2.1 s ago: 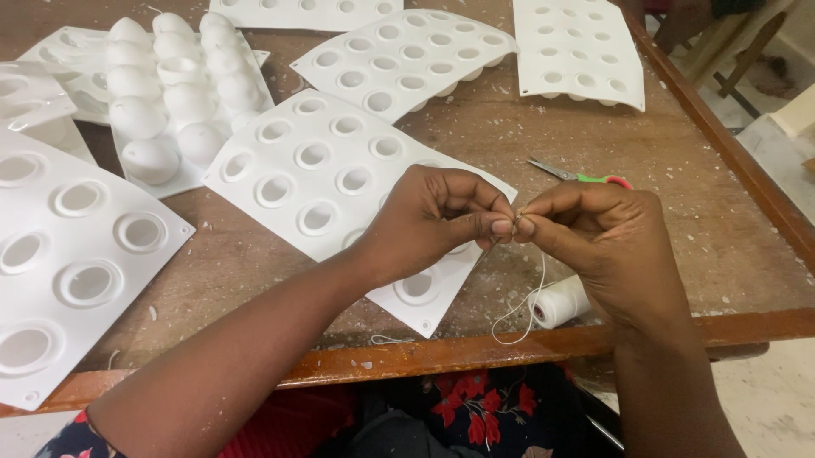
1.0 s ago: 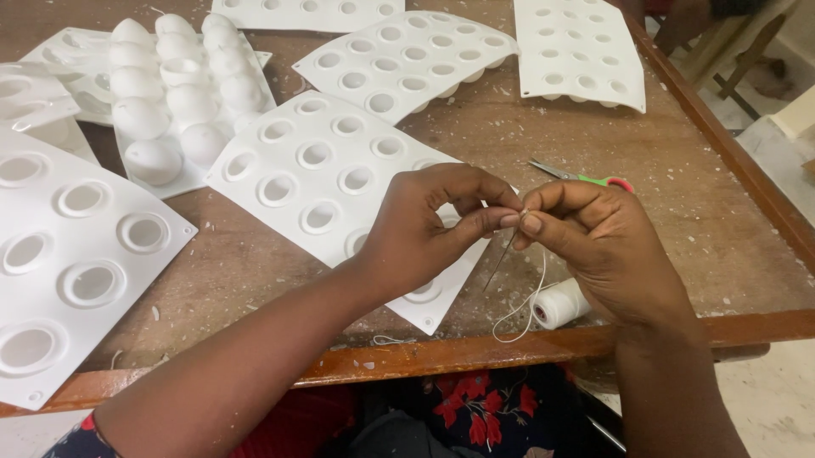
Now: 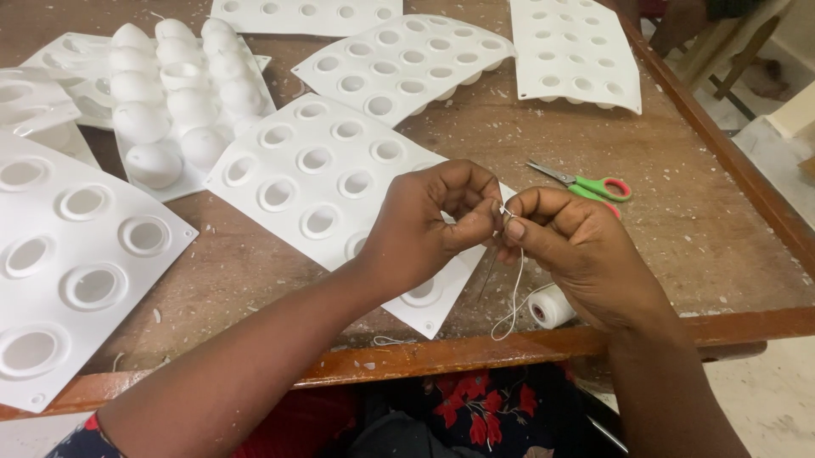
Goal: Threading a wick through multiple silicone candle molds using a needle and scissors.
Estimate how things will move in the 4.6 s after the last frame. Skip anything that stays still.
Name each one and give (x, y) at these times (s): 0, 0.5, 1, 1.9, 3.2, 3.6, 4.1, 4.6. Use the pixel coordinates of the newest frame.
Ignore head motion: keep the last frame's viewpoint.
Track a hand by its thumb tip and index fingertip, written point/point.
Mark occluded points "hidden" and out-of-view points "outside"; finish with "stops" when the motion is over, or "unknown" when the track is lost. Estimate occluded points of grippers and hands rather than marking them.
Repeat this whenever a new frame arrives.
white silicone egg mold: (358, 207) (358, 207) (358, 207) (361, 204) (345, 188) (346, 188) (349, 191) (351, 199)
long metal needle: (492, 261) (496, 261) (522, 256) (601, 145) (494, 206) (494, 205) (493, 207) (498, 222)
white wick thread: (518, 275) (504, 273) (530, 260) (590, 268) (530, 345) stops
left hand: (501, 214)/(493, 210) (508, 213)/(506, 212) (490, 187)/(488, 193) (490, 229)/(473, 192) (467, 150)/(460, 148) (467, 152)/(458, 155) (474, 172)/(460, 154) (484, 200)/(466, 176)
right hand: (512, 225)/(502, 229) (515, 222)/(504, 222) (534, 223)/(539, 193) (591, 183)/(575, 171) (513, 243)/(495, 205) (512, 243)/(496, 205) (516, 249)/(492, 214) (514, 248)/(491, 226)

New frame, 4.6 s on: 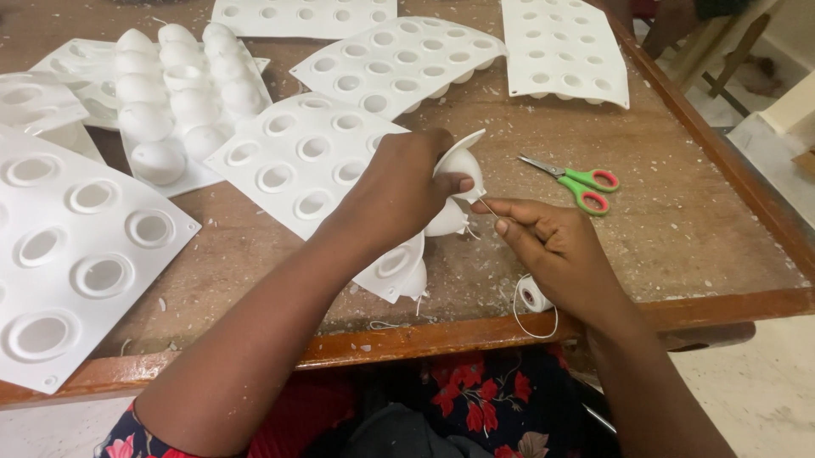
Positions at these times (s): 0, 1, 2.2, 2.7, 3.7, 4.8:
white silicone egg mold: (344, 186) (347, 193) (356, 193) (360, 190) (366, 202) (367, 202)
long metal needle: (486, 206) (485, 204) (494, 215) (456, 164) (453, 168) (460, 149)
white wick thread: (520, 324) (519, 314) (519, 305) (521, 300) (518, 297) (491, 277)
left hand: (470, 183)/(454, 162) (475, 203)/(453, 173) (491, 177)/(470, 177) (459, 180)/(464, 168) (453, 168)/(449, 173) (470, 138)/(458, 145)
right hand: (502, 230)/(480, 210) (493, 212)/(489, 223) (496, 220)/(497, 225) (505, 214)/(505, 217) (488, 222)/(494, 191) (494, 259)/(506, 178)

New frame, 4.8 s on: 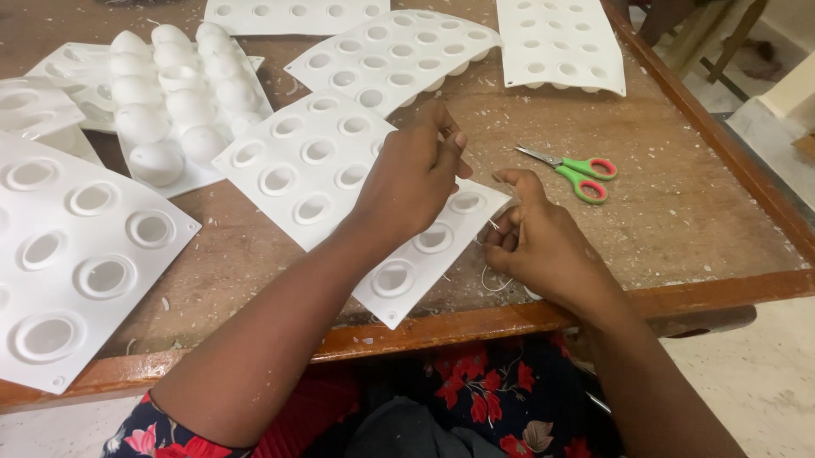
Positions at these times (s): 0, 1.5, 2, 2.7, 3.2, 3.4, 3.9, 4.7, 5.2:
long metal needle: (452, 146) (483, 172) (484, 173) hidden hidden hidden hidden hidden hidden
green-handled scissors: (569, 169) (569, 169) (569, 169) (582, 171) (597, 153) (650, 179) (557, 296) (540, 275) (534, 272)
white wick thread: (485, 275) (488, 252) (488, 255) (498, 251) stops
left hand: (462, 135)/(451, 142) (464, 145)/(454, 154) (465, 147)/(453, 158) (471, 165)/(510, 132) (483, 224)/(468, 201) (491, 177)/(462, 170) (498, 181)/(457, 171) (498, 187)/(461, 177) (497, 187)/(462, 180)
right hand: (489, 257)/(500, 175) (499, 272)/(517, 269) (505, 277)/(526, 273) (586, 190)/(603, 192) (598, 195)/(590, 200) (618, 223)/(574, 210) (593, 318)/(531, 370) (569, 265)/(527, 334) (562, 263)/(532, 330)

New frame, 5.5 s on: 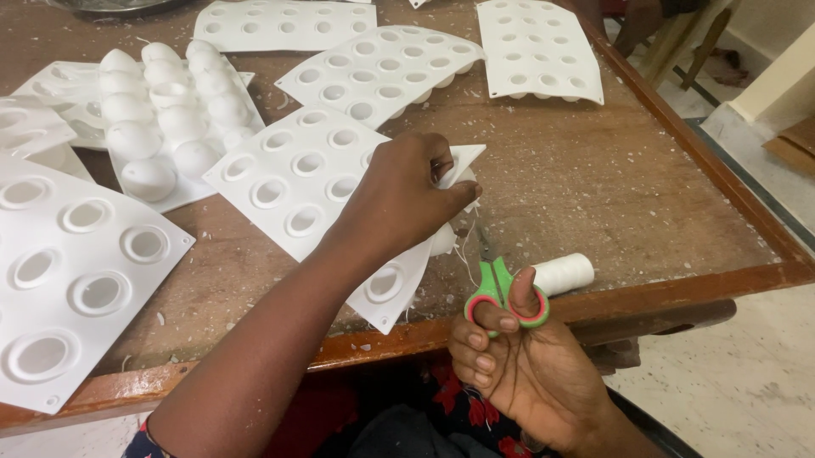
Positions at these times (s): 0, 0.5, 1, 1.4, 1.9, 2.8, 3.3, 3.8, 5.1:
long metal needle: hidden hidden hidden (398, 199) hidden hidden hidden hidden (462, 183)
green-handled scissors: (495, 274) (603, 229) (559, 182) (556, 171) stops
white wick thread: (467, 261) (467, 261) (467, 261) (467, 261) (464, 255) (496, 245) (502, 235) stops
left hand: (472, 192)/(438, 186) (483, 210)/(442, 202) (450, 218)/(444, 190) (466, 222)/(466, 227) (467, 224)/(473, 226) (502, 208)/(489, 193) (500, 197)/(495, 180) (476, 155)/(501, 145) (492, 203)/(487, 204)
right hand: (534, 267)/(516, 335) (633, 240)/(569, 297) (579, 211)/(602, 197) (573, 204)/(576, 198) (501, 234)/(525, 230) (507, 212)/(495, 199) (516, 197)/(499, 190) (514, 197)/(505, 198) (503, 207)/(510, 204)

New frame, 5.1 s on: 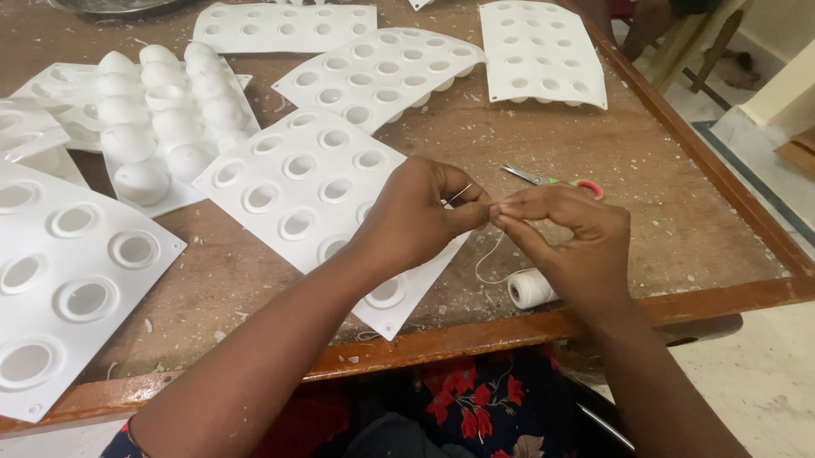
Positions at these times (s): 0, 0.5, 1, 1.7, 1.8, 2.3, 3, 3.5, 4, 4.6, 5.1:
long metal needle: (458, 193) (455, 192) (459, 215) (485, 211) (489, 210) (511, 207) (513, 209) (512, 210) (515, 213) (524, 221) (515, 255)
white wick thread: (486, 256) (481, 252) (491, 248) (511, 259) (512, 259) (550, 249) (537, 259) (542, 206) (542, 257) stops
left hand: (489, 214)/(484, 214) (493, 210)/(493, 212) (474, 151)/(502, 168) (504, 209)/(507, 201) (493, 209)/(502, 205) (526, 217)/(527, 208) (529, 222)/(530, 208) (527, 223)/(529, 212) (527, 223)/(527, 212) (531, 226)/(528, 217) (528, 215)/(535, 201)
right hand: (500, 218)/(506, 215) (501, 217)/(505, 204) (519, 207)/(520, 197) (513, 220)/(512, 212) (513, 220)/(512, 211) (551, 198)/(553, 205) (552, 204)/(555, 205) (549, 208)/(553, 206) (546, 209)/(551, 198) (545, 214)/(543, 203) (543, 216)/(531, 214)

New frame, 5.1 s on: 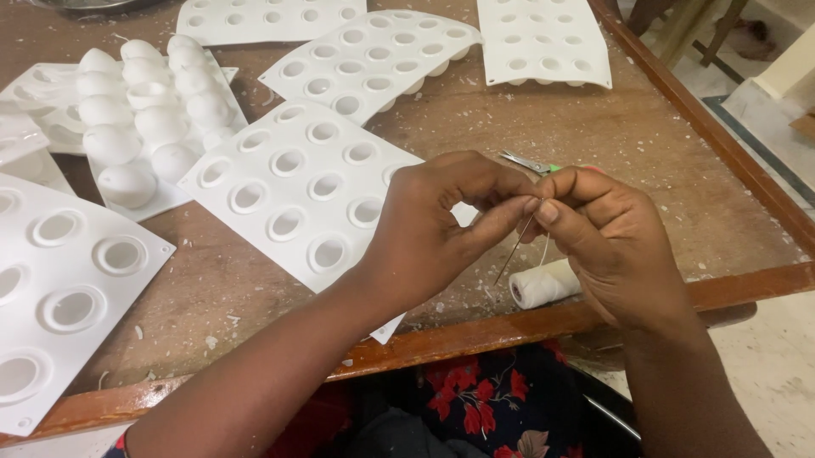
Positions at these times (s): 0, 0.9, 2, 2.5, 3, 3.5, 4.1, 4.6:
white silicone egg mold: (326, 209) (326, 209) (342, 217) (234, 230) (231, 226) (329, 202) (365, 188) (363, 189)
long metal needle: (514, 248) (518, 234) (534, 179) (455, 220) (361, 121) (420, 95) (405, 273) (398, 287)
white wick thread: (545, 249) (522, 210) (561, 266) (496, 286) (453, 225) (450, 265) (459, 272) (445, 270)
left hand: (526, 206)/(533, 192) (470, 166)/(472, 168) (433, 259)/(439, 216) (217, 372)/(246, 289) (268, 288)/(252, 257) (333, 289)/(333, 262) (346, 227)/(356, 237) (336, 220)/(352, 222)
right hand: (543, 207)/(530, 204) (531, 209)/(541, 188) (535, 222)/(513, 222) (468, 264)/(443, 252) (362, 139)/(351, 139) (435, 133)/(424, 130) (434, 312)/(398, 281) (423, 321)/(395, 287)

